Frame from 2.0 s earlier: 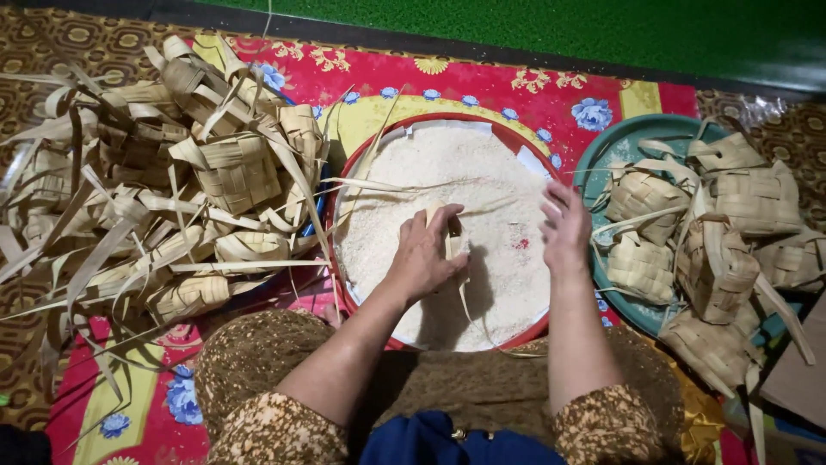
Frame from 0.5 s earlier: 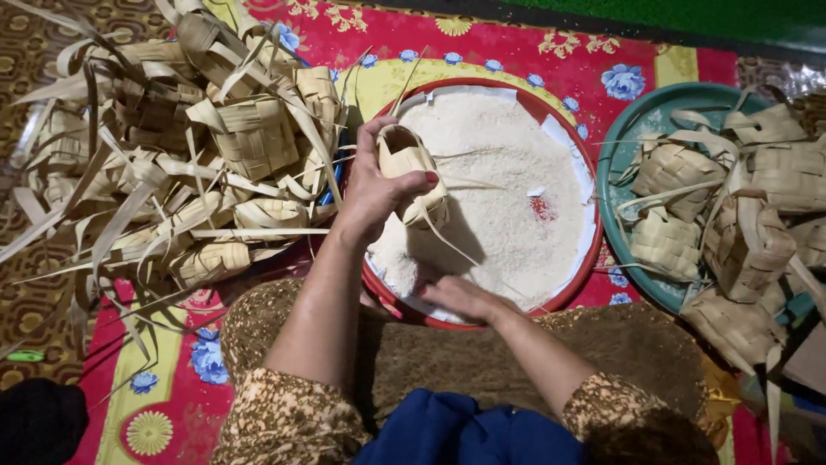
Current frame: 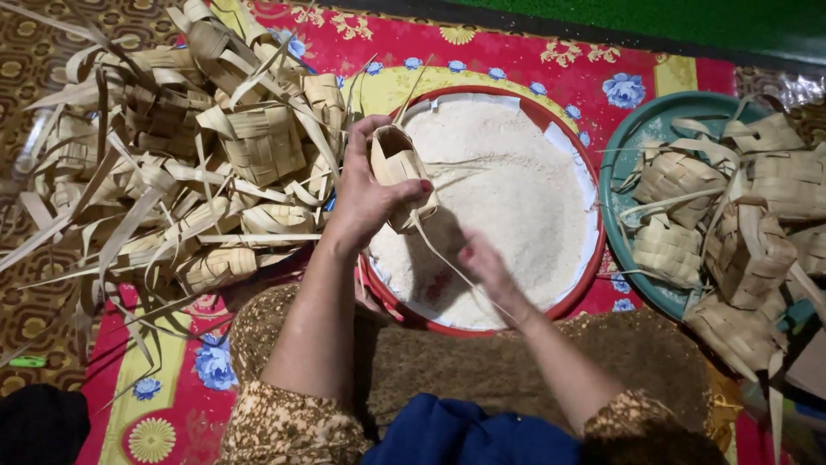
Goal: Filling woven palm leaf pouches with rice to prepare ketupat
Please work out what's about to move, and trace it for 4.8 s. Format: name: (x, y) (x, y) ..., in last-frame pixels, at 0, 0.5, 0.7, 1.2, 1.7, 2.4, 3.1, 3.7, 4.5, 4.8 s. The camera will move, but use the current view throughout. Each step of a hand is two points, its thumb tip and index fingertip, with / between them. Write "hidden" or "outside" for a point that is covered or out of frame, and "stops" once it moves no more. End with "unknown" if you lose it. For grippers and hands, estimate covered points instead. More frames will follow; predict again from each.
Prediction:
woven palm leaf pouch: (403, 176) (402, 180) (415, 193) (483, 227) (480, 225) (478, 222) (474, 231) (476, 227) (472, 226) (470, 226)
left hand: (437, 190)/(392, 121) (427, 194)/(387, 125) (441, 214)/(412, 141) (501, 251)/(485, 189) (497, 250)/(491, 191) (491, 249)/(484, 193) stops
right hand: (462, 262)/(456, 234) (393, 229)/(405, 232) (461, 205)/(445, 191) (576, 212)/(570, 213) (576, 160)/(558, 153) (581, 173)/(556, 168) (568, 162)/(545, 160) (605, 152)/(564, 144) (562, 161)/(536, 159) (557, 156)/(523, 161)

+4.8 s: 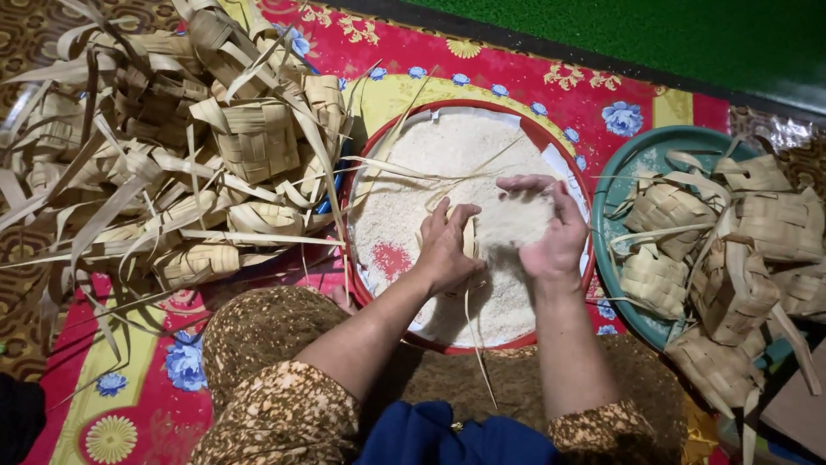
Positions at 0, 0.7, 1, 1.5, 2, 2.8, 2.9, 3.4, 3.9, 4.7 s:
left hand: (484, 266)/(480, 210) (483, 275)/(488, 204) (478, 277)/(485, 208) (494, 279)/(489, 211) (485, 270)/(495, 213) (486, 275)/(484, 214) (482, 275)/(481, 214) stops
right hand: (561, 180)/(527, 182) (486, 233)/(487, 221) (482, 242)/(482, 219) (473, 243)/(479, 207) (584, 189)/(583, 173) (475, 248)/(472, 231) (455, 259)/(465, 240) (582, 219)/(574, 216) (530, 217)/(511, 217) (558, 189)/(523, 194)

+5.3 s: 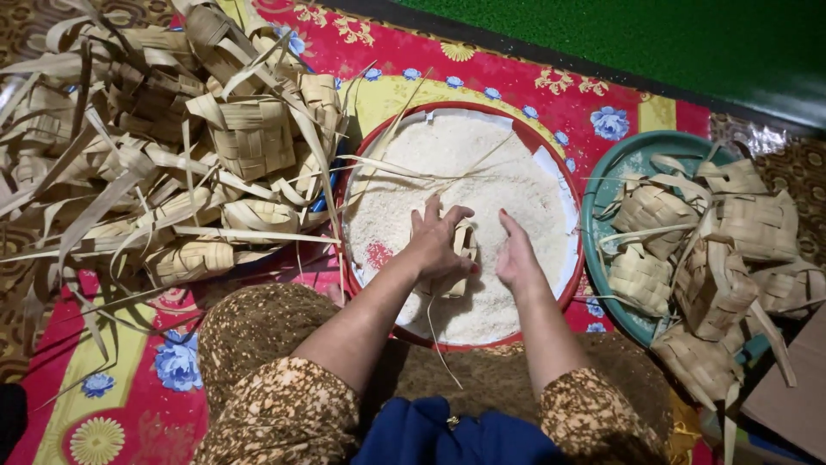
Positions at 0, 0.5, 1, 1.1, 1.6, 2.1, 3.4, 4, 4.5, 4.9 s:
right hand: (503, 209)/(498, 214) (554, 183)/(528, 179) (563, 178)/(519, 174) (585, 183)/(546, 177) (507, 207)/(491, 209) (557, 179)/(530, 181) (536, 188)/(517, 186) (501, 204)/(482, 199) (473, 242)/(462, 219) (476, 231)/(474, 212)

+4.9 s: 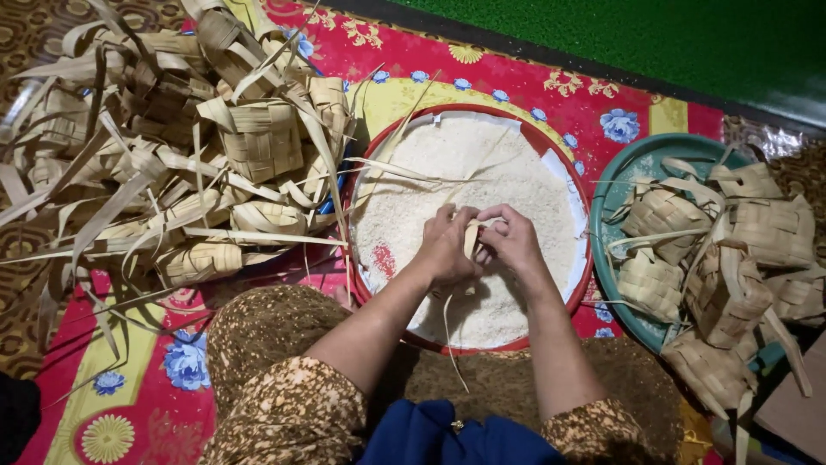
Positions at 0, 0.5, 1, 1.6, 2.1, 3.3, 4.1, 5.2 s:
woven palm leaf pouch: (471, 247) (444, 235) (413, 210) (409, 200) (413, 198) (473, 258) (470, 262) (469, 255)
left hand: (480, 271)/(479, 218) (450, 234)/(452, 199) (415, 211)/(415, 165) (411, 200)/(411, 155) (413, 204)/(413, 153) (480, 258)/(485, 199) (486, 251)/(484, 220) (483, 271)/(487, 210)
right hand: (484, 237)/(482, 218) (429, 330)/(426, 316) (419, 279)/(420, 259) (432, 263)/(431, 288) (408, 242)/(413, 229) (486, 242)/(482, 245) (491, 278)/(487, 285) (547, 213)/(554, 206)

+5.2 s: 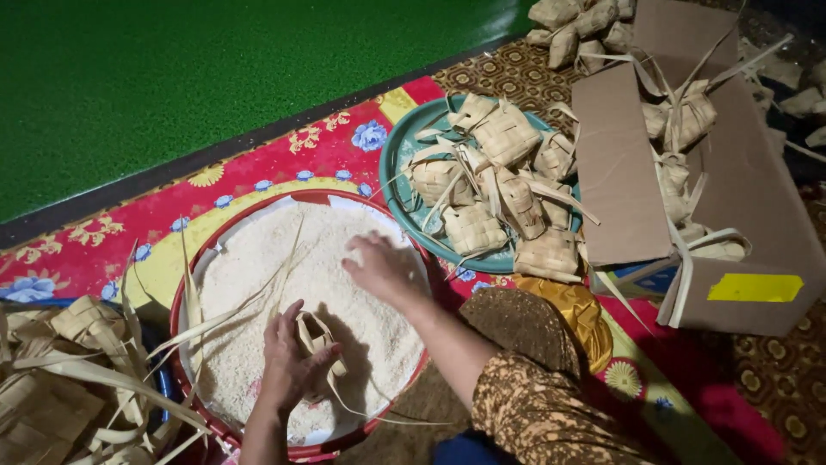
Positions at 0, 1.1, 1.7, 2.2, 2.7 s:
woven palm leaf pouch: (319, 349) (316, 342) (324, 341) (323, 341) (328, 330)
right hand: (341, 268)/(346, 255) (335, 244)/(323, 242) (343, 259)/(334, 260) (345, 247)/(332, 244) (353, 266)/(354, 273)

